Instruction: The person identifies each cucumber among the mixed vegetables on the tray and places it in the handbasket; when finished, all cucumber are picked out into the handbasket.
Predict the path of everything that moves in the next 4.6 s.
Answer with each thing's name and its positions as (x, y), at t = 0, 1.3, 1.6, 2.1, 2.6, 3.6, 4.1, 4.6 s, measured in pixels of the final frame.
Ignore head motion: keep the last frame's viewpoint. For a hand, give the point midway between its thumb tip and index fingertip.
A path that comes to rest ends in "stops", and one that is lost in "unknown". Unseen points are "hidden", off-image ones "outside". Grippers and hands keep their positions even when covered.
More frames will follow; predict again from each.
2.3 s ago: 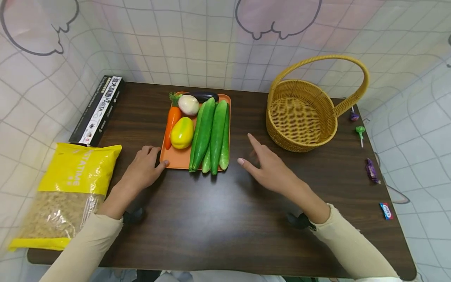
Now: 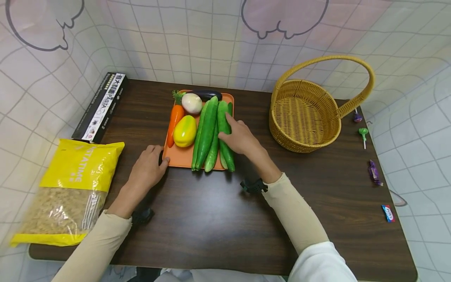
green cucumber: (225, 136) (309, 134) (302, 124) (291, 121) stops
right hand: (223, 122) (302, 119) (294, 111) (282, 111) (286, 107) (228, 114) (205, 117) (206, 119)

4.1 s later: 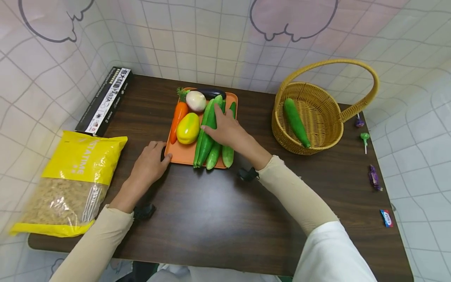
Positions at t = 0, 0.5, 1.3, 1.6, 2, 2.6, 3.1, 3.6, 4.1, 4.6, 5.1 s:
green cucumber: (209, 132) (210, 130) (217, 127) (233, 128) (278, 140) (324, 126) (312, 123) (306, 121) stops
green cucumber: (228, 149) (228, 149) (228, 149) (228, 149) (228, 149) (228, 149) (228, 149) (228, 149) (228, 149) (228, 149) (227, 134)
right hand: (209, 116) (209, 117) (218, 114) (233, 113) (276, 123) (313, 113) (300, 112) (302, 109) (260, 117) (230, 129) (224, 128)

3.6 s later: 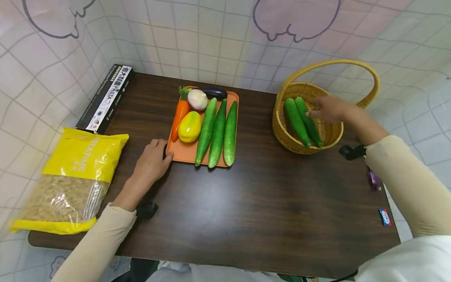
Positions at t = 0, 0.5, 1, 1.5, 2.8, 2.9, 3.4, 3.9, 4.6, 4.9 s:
green cucumber: (230, 134) (230, 134) (230, 134) (229, 134) (230, 131) (229, 131) (230, 130) (238, 129) (273, 146) (300, 147)
right hand: (303, 109) (262, 117) (231, 128) (225, 127) (227, 125) (227, 125) (227, 124) (236, 121) (270, 140) (297, 141)

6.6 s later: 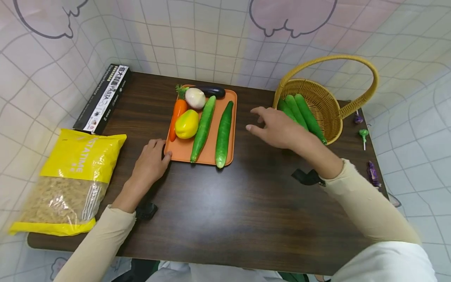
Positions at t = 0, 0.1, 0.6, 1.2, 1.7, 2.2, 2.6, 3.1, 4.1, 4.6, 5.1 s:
green cucumber: (224, 134) (224, 134) (221, 134) (221, 133) (223, 136) (243, 144) (288, 146) (333, 125) (327, 121) stops
right hand: (249, 120) (237, 124) (218, 126) (216, 127) (218, 129) (238, 137) (282, 137) (322, 117) (314, 107) (277, 107) (229, 116)

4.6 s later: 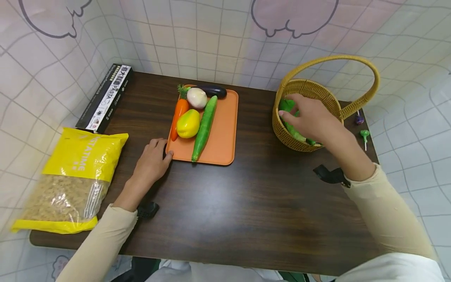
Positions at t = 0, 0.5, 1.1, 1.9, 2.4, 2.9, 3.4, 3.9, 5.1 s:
green cucumber: (205, 128) (205, 128) (204, 129) (210, 129) (215, 130) (218, 131) (231, 141) (285, 142) (340, 114)
right hand: (279, 107) (231, 116) (209, 114) (208, 118) (213, 118) (214, 120) (227, 127) (282, 128) (326, 107)

